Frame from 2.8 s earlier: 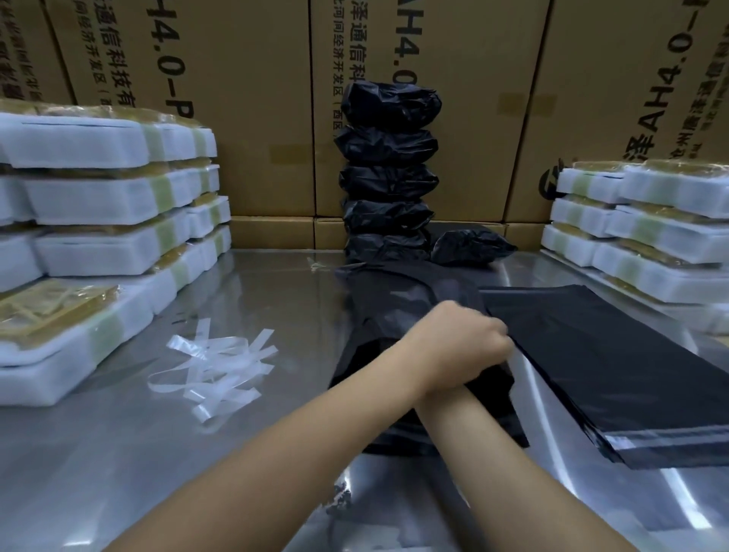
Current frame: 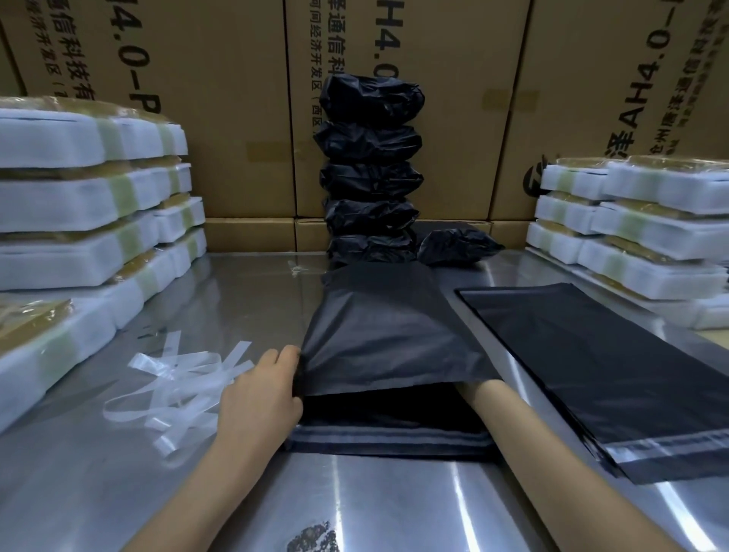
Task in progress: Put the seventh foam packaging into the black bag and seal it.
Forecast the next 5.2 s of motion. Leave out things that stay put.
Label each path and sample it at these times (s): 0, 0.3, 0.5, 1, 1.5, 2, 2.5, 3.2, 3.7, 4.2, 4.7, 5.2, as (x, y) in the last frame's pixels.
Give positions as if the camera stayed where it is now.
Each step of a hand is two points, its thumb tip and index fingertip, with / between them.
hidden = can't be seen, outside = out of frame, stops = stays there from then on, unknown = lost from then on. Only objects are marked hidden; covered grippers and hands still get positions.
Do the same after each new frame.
black plastic mailer bag: (390, 347) (391, 350) (393, 353) (396, 353) (395, 352) (398, 353) (409, 357) (398, 327) (394, 347) stops
left hand: (281, 389)/(293, 352) (291, 396)/(298, 351) (300, 399)/(296, 335) (297, 407)/(312, 358) (291, 406)/(309, 363) (300, 399)/(317, 364) (409, 375)/(392, 312) (406, 401)/(400, 341) (381, 393)/(377, 334) (382, 377)/(371, 333) (363, 364)/(382, 346) (359, 359)/(372, 338)

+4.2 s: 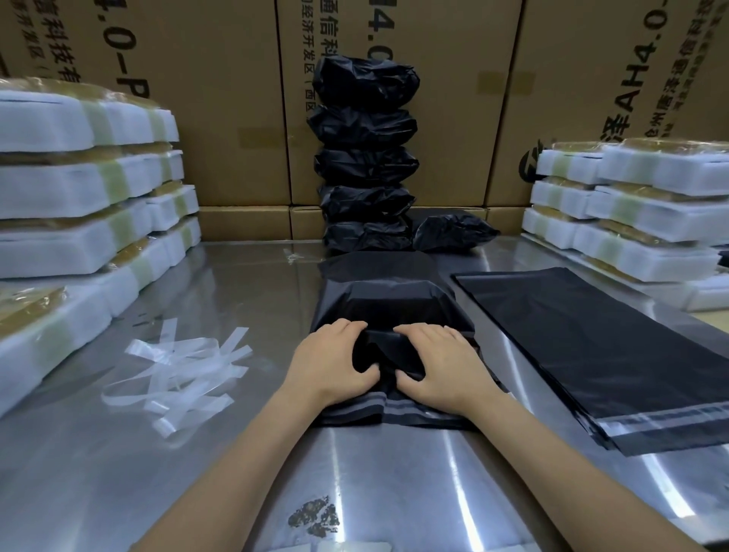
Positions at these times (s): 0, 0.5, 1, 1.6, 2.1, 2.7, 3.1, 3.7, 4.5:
left hand: (379, 357)/(367, 315) (360, 345)/(378, 328) (356, 340)/(369, 320) (321, 349)/(339, 319) (307, 348)/(326, 326) (318, 359)/(328, 335) (400, 336)/(403, 319) (344, 342)/(335, 336) (314, 366)/(299, 374)
right hand: (395, 370)/(393, 327) (401, 359)/(387, 328) (405, 359)/(403, 326) (473, 348)/(452, 325) (482, 352)/(460, 323) (489, 362)/(460, 331) (412, 335)/(402, 317) (453, 341)/(463, 338) (411, 351)/(407, 345)

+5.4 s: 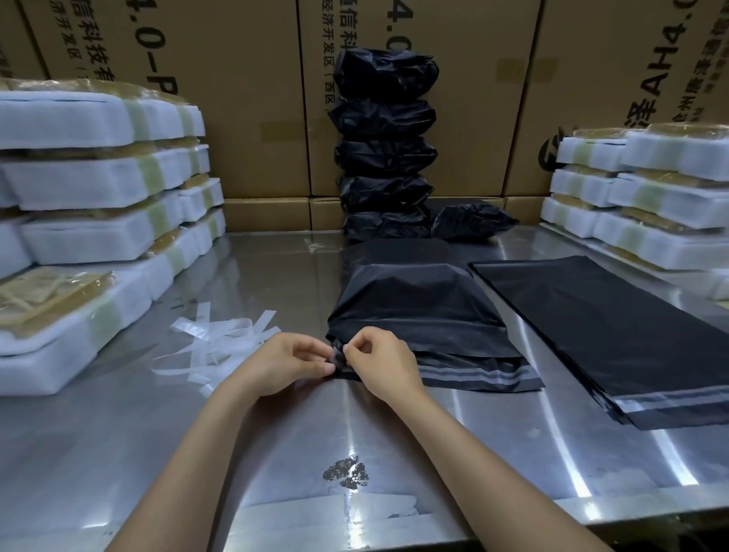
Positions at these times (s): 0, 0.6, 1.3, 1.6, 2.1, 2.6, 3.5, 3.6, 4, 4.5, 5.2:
black plastic mailer bag: (416, 310) (417, 312) (415, 308) (408, 309) (412, 307) (418, 311) (418, 313) (418, 313) (421, 313) (419, 302) (434, 317)
clear adhesive liner strip: (439, 373) (445, 375) (409, 366) (464, 373) (532, 366) (585, 374) (250, 335) hidden hidden hidden hidden
left hand: (332, 369)/(334, 358) (340, 366)/(335, 359) (341, 365)/(338, 360) (338, 369)/(339, 364) (342, 367)/(339, 365) (349, 374)/(342, 363) (275, 333)/(249, 308) (277, 337)/(243, 304) (314, 334)/(348, 310) (352, 341)/(351, 311) (340, 309)/(356, 307)
right hand: (345, 341)/(347, 352) (351, 340)/(355, 354) (404, 318)/(401, 329) (462, 335)/(472, 352) (526, 322)/(506, 327) (611, 339)/(619, 363) (450, 276)/(427, 303) (471, 284)/(456, 299) (519, 339)/(498, 306) (503, 345)/(488, 315) (521, 297)/(515, 329)

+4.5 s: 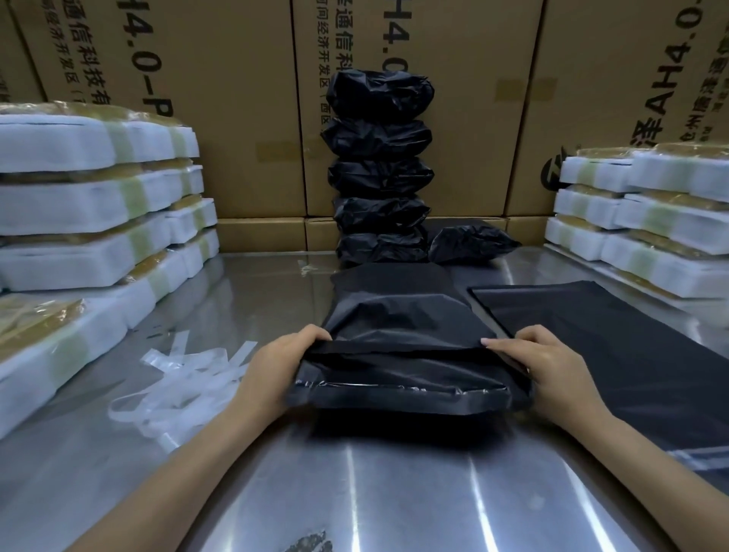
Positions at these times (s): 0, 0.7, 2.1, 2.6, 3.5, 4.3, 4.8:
black plastic mailer bag: (404, 339) (416, 360) (405, 341) (410, 336) (413, 336) (415, 346) (412, 344)
left hand: (331, 381)/(332, 346) (318, 344)/(335, 343) (315, 295)/(312, 319) (347, 321)/(343, 332) (340, 334)/(341, 323) (365, 267)/(329, 256) (373, 273)/(356, 276)
right hand: (500, 385)/(483, 351) (517, 335)/(512, 372) (483, 300)/(487, 329) (466, 319)/(473, 341) (464, 319)/(475, 334) (451, 270)/(485, 260) (425, 293)/(447, 281)

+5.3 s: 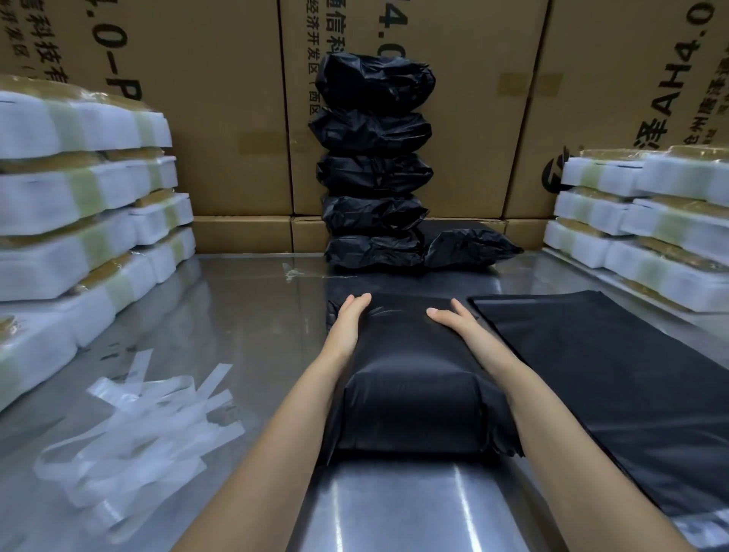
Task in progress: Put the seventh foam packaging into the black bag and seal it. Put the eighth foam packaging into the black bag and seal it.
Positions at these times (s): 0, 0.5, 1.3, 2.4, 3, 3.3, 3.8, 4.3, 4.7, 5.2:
black plastic mailer bag: (410, 373) (413, 387) (448, 343) (476, 213) (470, 208) stops
black plastic mailer bag: (629, 389) (629, 389) (629, 389) (629, 389) (629, 389) (629, 389) (629, 389) (629, 389) (648, 396) (599, 412)
left hand: (368, 295)/(355, 293) (364, 310)/(350, 306) (389, 293)/(357, 265) (379, 290)/(402, 291) (390, 290)/(409, 292) (393, 290)/(411, 292) (391, 286)/(407, 287) (381, 291)/(395, 288) (427, 383)/(435, 387) (441, 435)/(444, 448)
right hand: (431, 308)/(448, 294) (435, 313)/(441, 299) (462, 282)/(446, 290) (474, 240)/(467, 196) (467, 234)/(469, 195) (457, 236)/(469, 203) (411, 259)/(437, 233) (441, 320)/(445, 304) (516, 356)/(530, 329) (457, 379)/(461, 366)

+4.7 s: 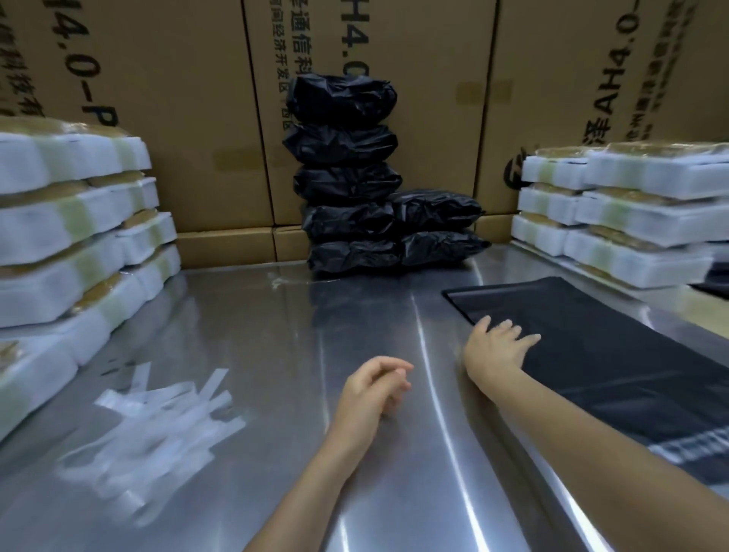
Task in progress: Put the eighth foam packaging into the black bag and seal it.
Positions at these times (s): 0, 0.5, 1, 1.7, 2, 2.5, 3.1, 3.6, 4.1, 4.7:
black plastic mailer bag: (598, 364) (557, 389) (478, 400) (345, 384) (326, 363) (325, 364) (325, 364) (325, 364) (342, 375) (335, 356)
white foam package with yellow pouch: (20, 381) (20, 381) (20, 381) (20, 381) (20, 381) outside outside (286, 314) (409, 329) (427, 322)
left hand: (403, 369)/(410, 371) (417, 412)/(420, 422) (433, 457)/(400, 389) (391, 420)/(373, 374) (356, 388)/(345, 359) (1, 432)/outside outside (209, 423)/(244, 341) (329, 391)/(326, 366) (330, 394)/(338, 388)
right hand: (484, 340)/(495, 315) (431, 364)/(435, 353) (352, 365)/(362, 368) (406, 363)/(401, 358) (381, 385)/(383, 363) (377, 390)/(384, 366) (371, 386)/(376, 363) (419, 331)/(380, 349) (460, 344)/(437, 332) (482, 341)/(462, 328)

